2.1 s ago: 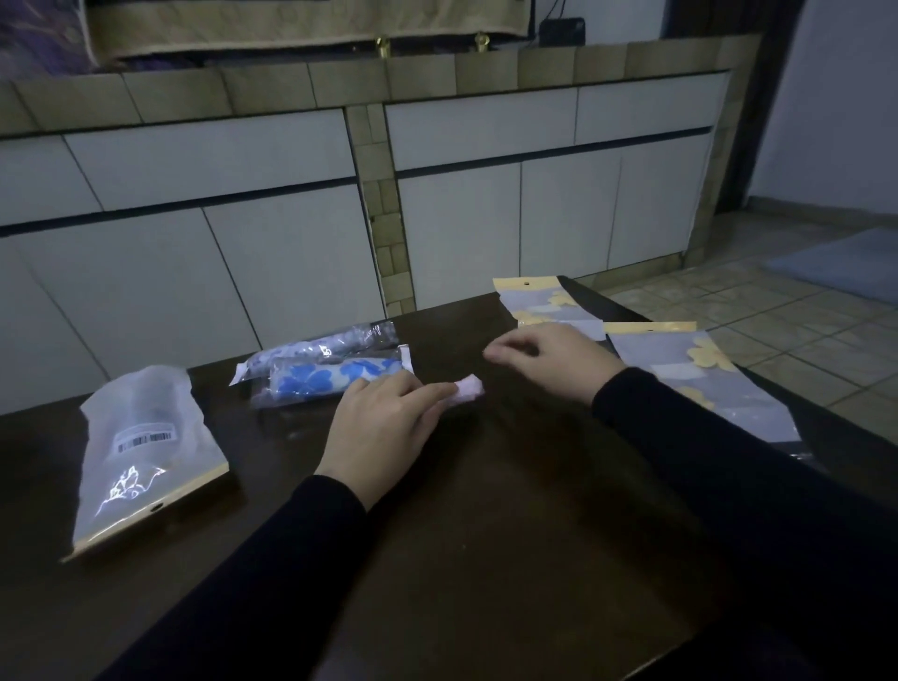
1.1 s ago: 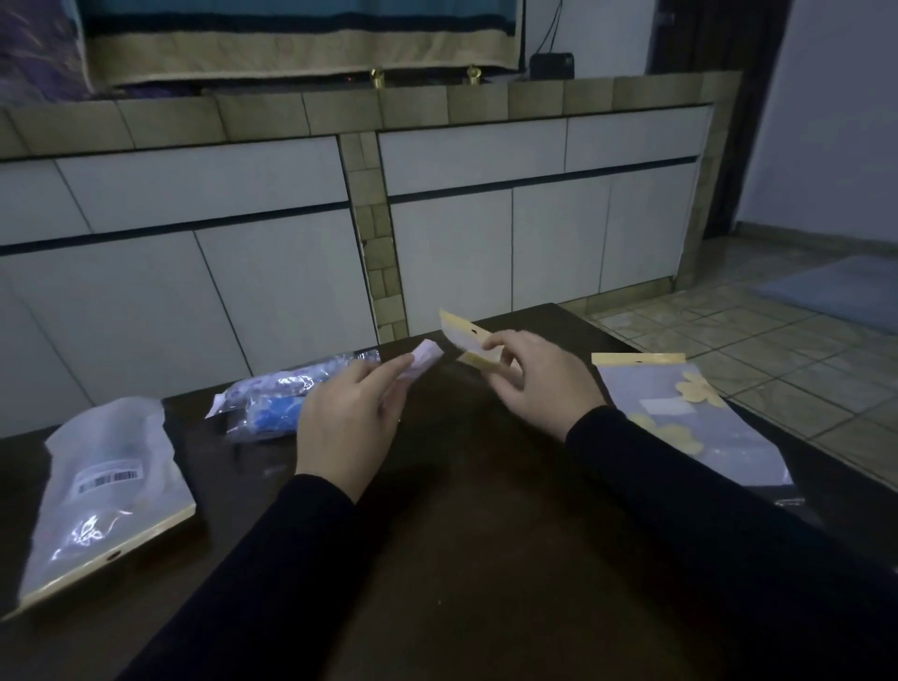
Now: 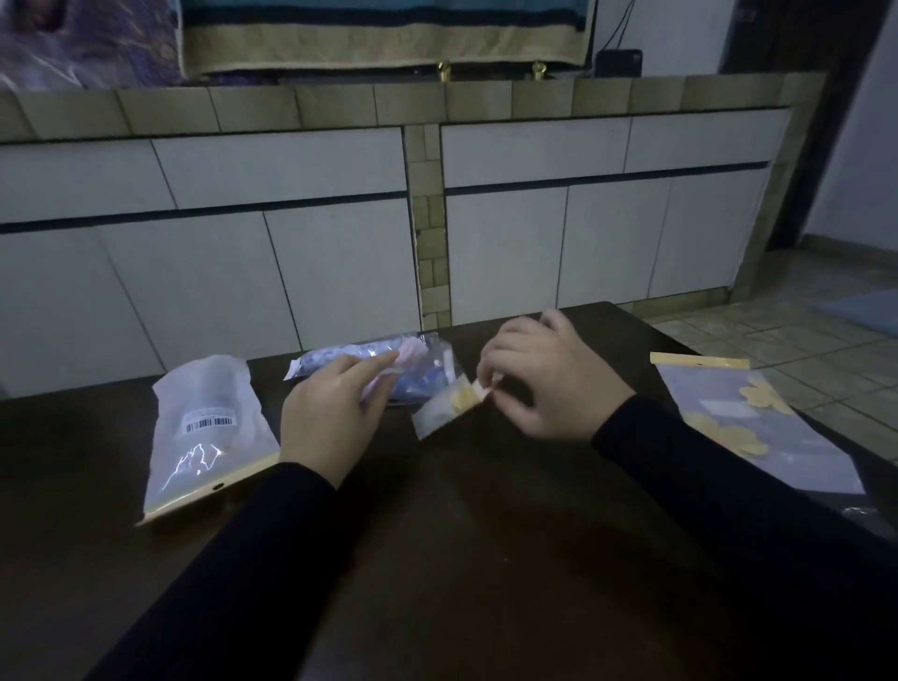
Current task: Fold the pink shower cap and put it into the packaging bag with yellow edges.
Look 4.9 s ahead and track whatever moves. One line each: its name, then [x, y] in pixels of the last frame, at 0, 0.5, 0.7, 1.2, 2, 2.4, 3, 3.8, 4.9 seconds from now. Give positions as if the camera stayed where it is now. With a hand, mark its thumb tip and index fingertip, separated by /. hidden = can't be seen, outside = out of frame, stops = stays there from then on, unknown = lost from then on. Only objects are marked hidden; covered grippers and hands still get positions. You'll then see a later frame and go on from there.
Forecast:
pink shower cap: [401, 355] [412, 361] [425, 382] [403, 439] [372, 462] [364, 465] [389, 450] hidden hidden
packaging bag with yellow edge: [456, 402] [514, 402] [523, 402] [570, 420] [557, 417] [558, 417] [548, 413] [535, 413] [537, 360]
left hand: [384, 383]/[383, 358] [395, 383]/[400, 356] [397, 391]/[422, 356] [382, 427]/[414, 409] [385, 433]/[417, 424] [368, 440]/[395, 435] [402, 420]/[424, 414] [413, 454]/[406, 470] [429, 442]/[404, 411]
right hand: [492, 394]/[488, 388] [438, 459]/[420, 416] [429, 469]/[425, 439] [446, 451]/[448, 426] [443, 434]/[439, 426] [450, 423]/[441, 411] [447, 427]/[433, 417] [431, 453]/[425, 418] [529, 386]/[511, 343]

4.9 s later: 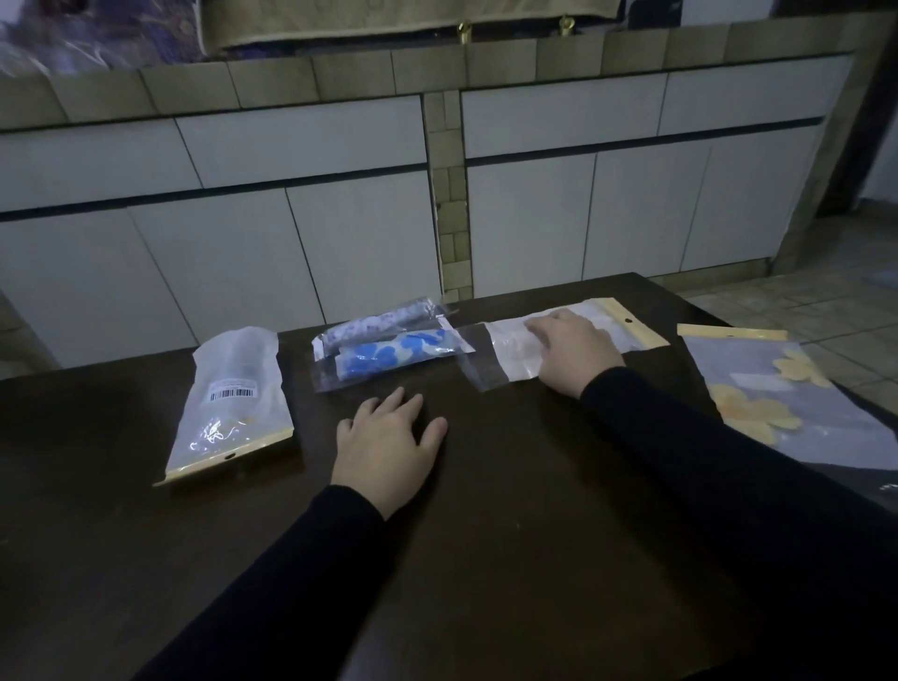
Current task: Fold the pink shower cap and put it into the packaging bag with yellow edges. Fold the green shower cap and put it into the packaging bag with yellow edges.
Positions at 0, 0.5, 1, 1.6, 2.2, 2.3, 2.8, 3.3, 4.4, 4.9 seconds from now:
green shower cap: hidden hidden outside outside outside outside [252, 430] [418, 453] [435, 429] [431, 470]
left hand: [445, 413]/[421, 383] [416, 408]/[404, 380] outside outside outside outside [249, 258]/[217, 265] [408, 417]/[397, 431] [374, 357]/[372, 375] [373, 358]/[371, 369]
right hand: [548, 359]/[530, 315] [455, 355]/[435, 326] [118, 500]/[92, 467] outside outside [94, 331]/[91, 352] [330, 278]/[328, 290] [443, 328]/[426, 339] [454, 306]/[456, 320] [386, 371]/[394, 346]

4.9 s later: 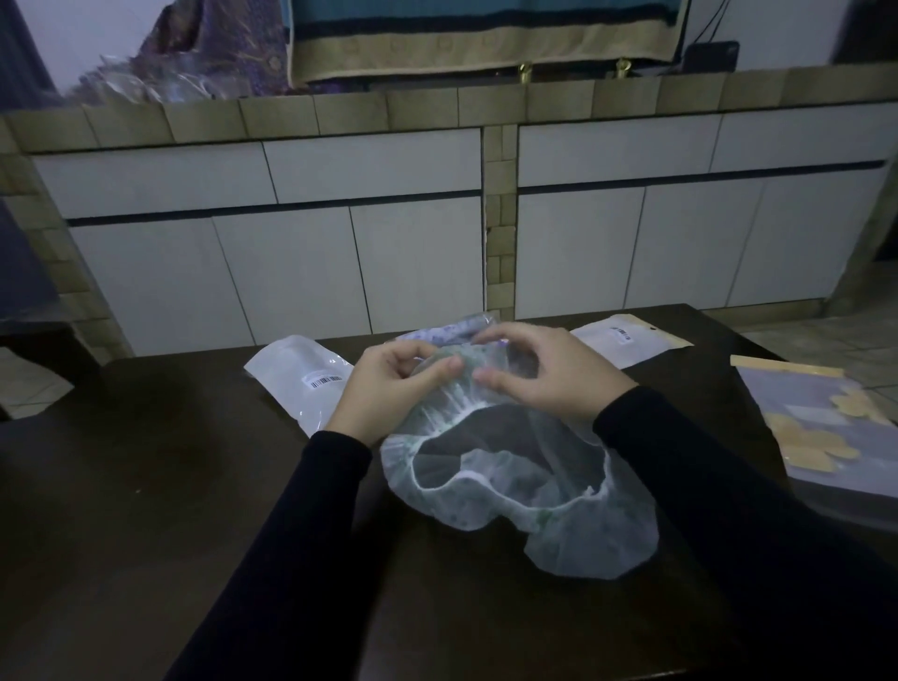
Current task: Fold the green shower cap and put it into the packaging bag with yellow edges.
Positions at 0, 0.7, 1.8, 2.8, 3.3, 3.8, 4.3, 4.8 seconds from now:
green shower cap: [516, 456] [488, 435] [488, 418] [503, 467] [500, 502] [486, 487] [481, 508] [464, 489]
left hand: [462, 359]/[457, 370] [414, 370]/[418, 357] [421, 360]/[414, 367] [416, 352]/[384, 390] [490, 376]/[482, 371] [420, 359]/[388, 391] [470, 358]/[466, 340] [418, 359]/[407, 361]
right hand: [472, 372]/[475, 351] [546, 381]/[553, 357] [553, 347]/[556, 348] [540, 366]/[554, 383] [486, 362]/[492, 368] [510, 371]/[530, 378] [496, 356]/[501, 358] [526, 368]/[531, 381]

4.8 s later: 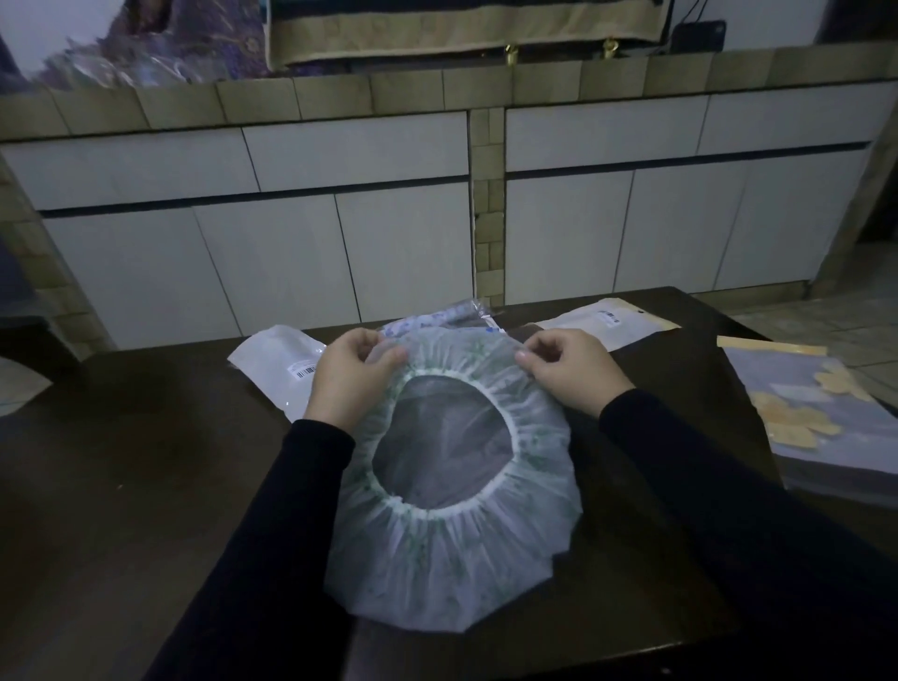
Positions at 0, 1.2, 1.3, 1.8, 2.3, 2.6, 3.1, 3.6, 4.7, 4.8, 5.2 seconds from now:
green shower cap: [453, 475] [497, 438] [506, 433] [502, 445] [532, 458] [535, 469] [538, 487] [519, 484] [509, 445] [511, 422] [495, 417]
left hand: [405, 346]/[395, 348] [416, 339]/[388, 366] [424, 345]/[417, 369] [504, 449]/[462, 377] [500, 408]/[501, 363] [519, 445]/[479, 395] [514, 433]/[491, 380] [502, 400]/[494, 371] [446, 429]/[452, 464] [439, 431]/[447, 445] [410, 399]/[384, 443]
right hand: [515, 353]/[520, 366] [541, 367]/[541, 367] [554, 367]/[554, 352] [492, 437]/[510, 385] [512, 419]/[500, 366] [513, 453]/[512, 382] [514, 439]/[519, 379] [513, 428]/[514, 389] [561, 434]/[571, 461] [561, 397]/[570, 428] [575, 426]/[566, 435]

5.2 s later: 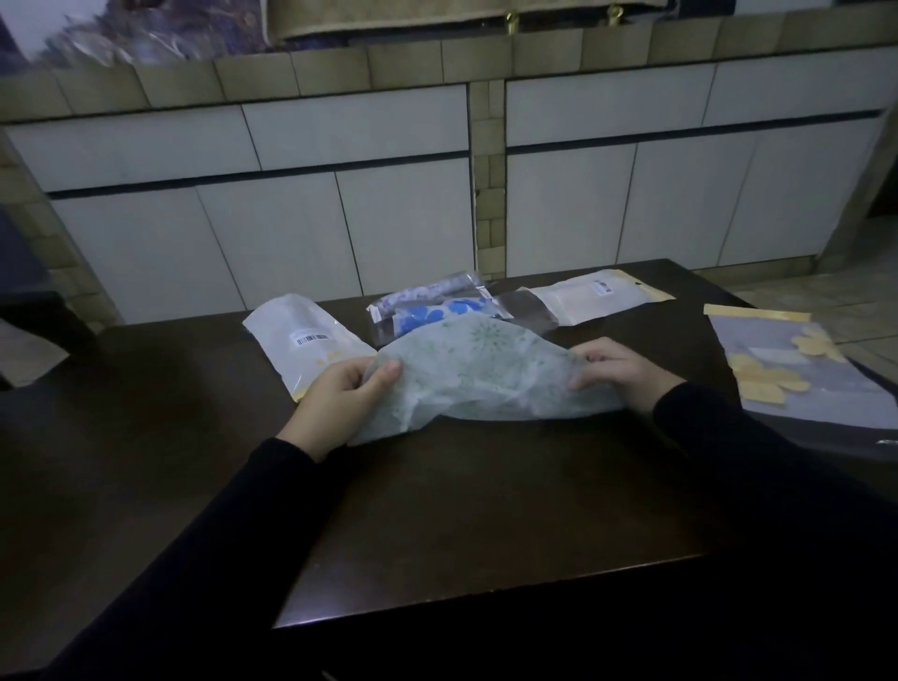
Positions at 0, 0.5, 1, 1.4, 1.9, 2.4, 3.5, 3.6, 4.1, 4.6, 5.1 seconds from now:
green shower cap: [480, 375] [475, 391] [456, 392] [477, 390] [477, 393] [486, 395] [470, 415] [468, 416] [458, 398] stops
left hand: [402, 359]/[377, 399] [417, 374]/[409, 379] [391, 374]/[381, 377] [432, 361]/[441, 347] [458, 409]/[420, 367] [466, 413]/[467, 366] [464, 445]/[465, 391] [469, 445]/[472, 401] [473, 509]/[473, 458] [463, 461]/[464, 459] [464, 446]/[458, 462]
right hand: [553, 382]/[547, 393] [530, 348]/[536, 367] [528, 348]/[536, 349] [511, 342]/[508, 317] [470, 389]/[475, 345] [498, 382]/[490, 348] [482, 417]/[460, 383] [491, 404]/[469, 393] [481, 496]/[472, 462] [490, 461]/[499, 470] [483, 439]/[523, 466]

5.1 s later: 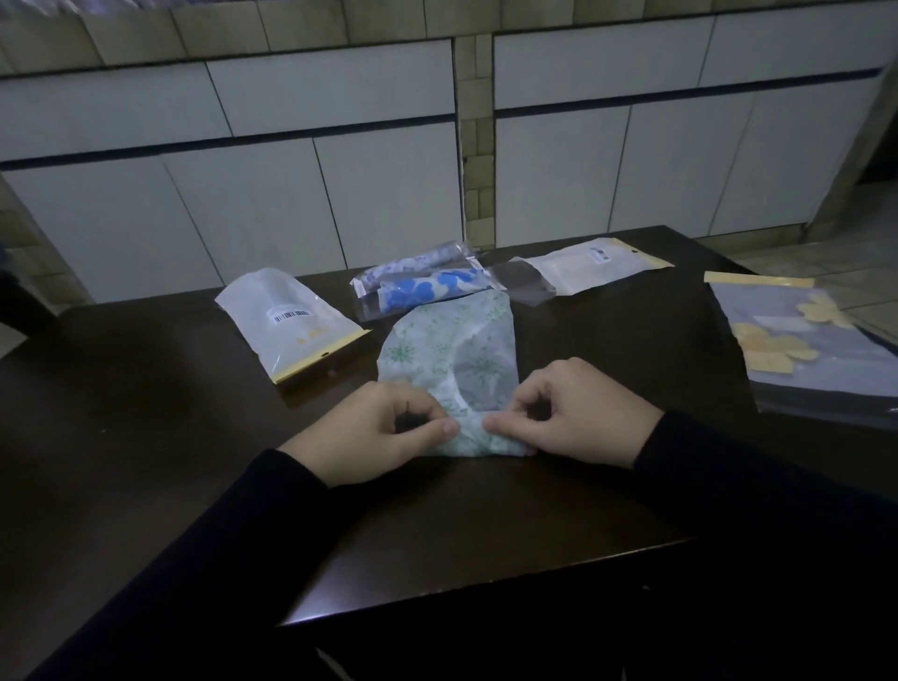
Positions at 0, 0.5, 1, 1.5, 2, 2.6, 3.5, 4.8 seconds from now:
green shower cap: [453, 376] [453, 371] [454, 363] [453, 360] [450, 359] [451, 356] [450, 350] [450, 335]
left hand: [458, 426]/[451, 443] [458, 440]/[472, 432] [461, 426]/[454, 424] [447, 399]/[437, 402] [445, 406]/[450, 403] [439, 416]/[442, 409] [437, 389]/[435, 385] [428, 363]/[431, 357]
right hand: [478, 418]/[521, 445] [486, 428]/[498, 432] [480, 413]/[516, 431] [485, 380]/[515, 416] [485, 393]/[482, 391] [480, 402]/[485, 401] [489, 375]/[486, 372] [476, 352]/[480, 341]

